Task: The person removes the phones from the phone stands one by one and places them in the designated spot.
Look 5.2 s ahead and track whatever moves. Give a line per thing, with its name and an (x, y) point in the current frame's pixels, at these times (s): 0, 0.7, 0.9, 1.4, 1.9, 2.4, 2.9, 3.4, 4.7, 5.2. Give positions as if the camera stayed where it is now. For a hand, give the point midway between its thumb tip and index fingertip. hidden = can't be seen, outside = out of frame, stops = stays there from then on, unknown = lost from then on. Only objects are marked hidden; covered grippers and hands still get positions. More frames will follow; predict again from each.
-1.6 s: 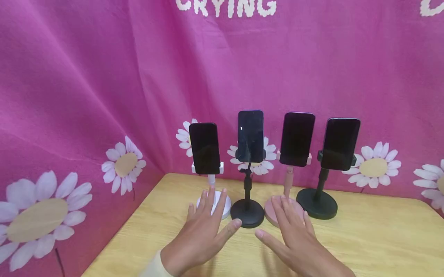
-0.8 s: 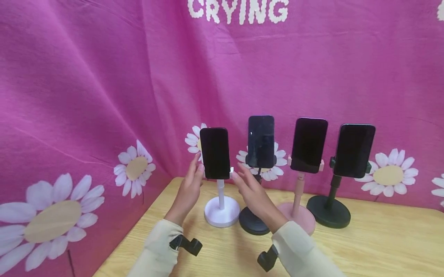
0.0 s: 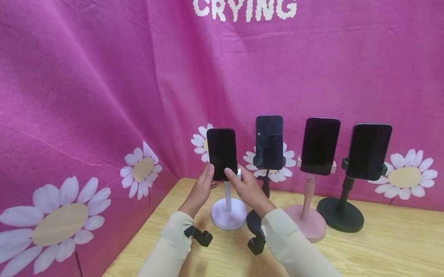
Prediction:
white phone stand: (228, 199) (227, 199) (226, 202) (228, 218) (241, 236) (263, 248) (286, 251) (287, 249) (282, 252) (282, 251)
black smartphone: (223, 154) (222, 155) (222, 157) (224, 169) (240, 184) (268, 194) (299, 196) (300, 196) (294, 191) (297, 192)
left hand: (215, 161) (214, 163) (213, 165) (216, 180) (233, 191) (259, 197) (286, 197) (286, 197) (278, 218) (273, 219)
right hand: (229, 172) (230, 174) (230, 178) (232, 194) (243, 202) (270, 217) (296, 212) (299, 198) (283, 172) (284, 171)

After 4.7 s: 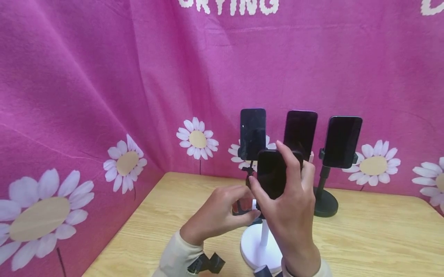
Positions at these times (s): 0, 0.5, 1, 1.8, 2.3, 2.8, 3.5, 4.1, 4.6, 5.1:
white phone stand: (264, 235) (264, 234) (264, 234) (264, 241) (265, 240) (267, 233) (270, 232) (271, 232) (269, 233) (253, 232)
black smartphone: (275, 178) (277, 178) (278, 179) (278, 189) (287, 190) (340, 203) (379, 247) (369, 263) (363, 266) (364, 265)
left hand: (261, 205) (256, 206) (253, 207) (253, 207) (255, 207) (257, 209) (259, 209) (259, 209) (260, 208) (237, 206)
right hand: (265, 162) (266, 160) (268, 161) (266, 168) (279, 168) (314, 181) (342, 231) (335, 246) (333, 253) (335, 253)

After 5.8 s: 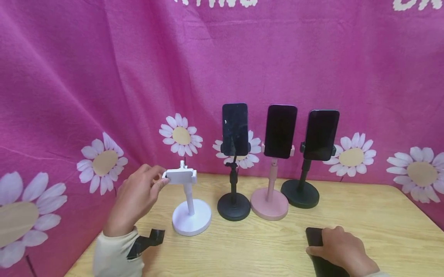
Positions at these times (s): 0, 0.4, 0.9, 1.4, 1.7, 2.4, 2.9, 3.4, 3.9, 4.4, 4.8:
white phone stand: (189, 199) (188, 188) (189, 180) stops
black smartphone: (323, 257) (324, 258) (319, 250) stops
black phone stand with ball joint: (234, 181) (234, 181) (234, 181) (234, 181) (234, 181) (234, 181) (234, 181) (233, 183) (235, 188) (236, 196) (238, 209)
blue-edged smartphone: (235, 129) (235, 129) (235, 129) (235, 129) (235, 129) (235, 129) (235, 129) (235, 131) (236, 136) (238, 142) (241, 151)
left hand: (174, 177) (172, 165) (175, 156) (176, 150) (193, 148) (217, 144) (221, 147) (221, 147) (227, 151) (237, 161) (243, 172)

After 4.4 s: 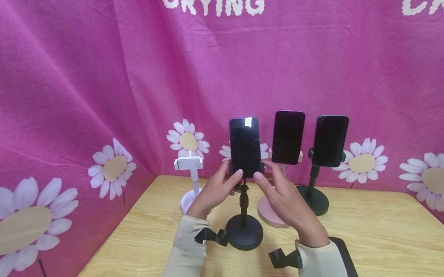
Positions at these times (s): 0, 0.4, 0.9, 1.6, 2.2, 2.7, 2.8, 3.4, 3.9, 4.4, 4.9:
black phone stand with ball joint: (243, 202) (247, 216) (252, 233) (273, 249) (274, 249) (271, 247) (269, 247) (264, 247) stops
blue-edged smartphone: (246, 148) (248, 156) (256, 169) (278, 175) (280, 175) (276, 176) (276, 176) (276, 179) (283, 184) (280, 185) (274, 187)
left hand: (244, 166) (250, 178) (260, 197) (277, 212) (265, 213) (257, 208) (256, 208) (251, 208) (250, 207) (253, 207) (255, 206)
right hand: (259, 167) (261, 177) (266, 186) (277, 159) (279, 158) (277, 158) (277, 158) (275, 159) (280, 159) (277, 161) (274, 164)

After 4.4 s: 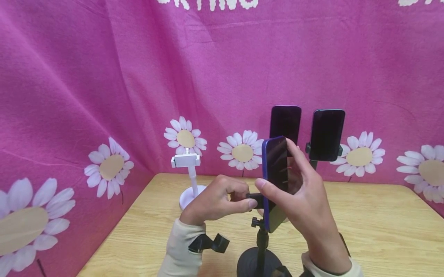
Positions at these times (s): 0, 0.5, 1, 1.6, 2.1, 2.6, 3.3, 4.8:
black phone stand with ball joint: (262, 241) (262, 242) (256, 234) (245, 222) (245, 222) (244, 221) (243, 219) (234, 182)
blue-edged smartphone: (275, 181) (268, 184) (291, 185) (306, 207) (299, 246) (299, 257) (302, 260) (304, 259)
left hand: (249, 203) (252, 202) (243, 197) (233, 190) (233, 190) (233, 190) (234, 188) (226, 151)
right hand: (272, 157) (269, 161) (293, 161) (296, 183) (289, 222) (293, 236) stops

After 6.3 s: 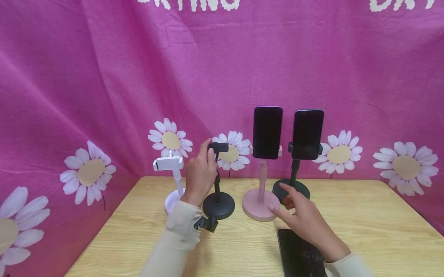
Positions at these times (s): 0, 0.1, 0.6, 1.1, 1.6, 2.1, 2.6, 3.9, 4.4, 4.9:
pink phone stand: (262, 184) (262, 184) (262, 184) (262, 184) (260, 184) (256, 190) (252, 198) (246, 218) (243, 228) (249, 239)
purple-edged smartphone: (267, 133) (267, 133) (267, 133) (267, 133) (265, 133) (259, 138) (256, 144) (250, 160) (245, 169) (257, 176)
left hand: (216, 144) (222, 146) (243, 146) (246, 148) (245, 148) (243, 147) (242, 156) (236, 175) (234, 185) (246, 195)
right hand: (275, 193) (276, 183) (282, 152) (282, 152) (281, 152) (277, 154) (272, 158) (265, 175) (262, 185) (262, 160)

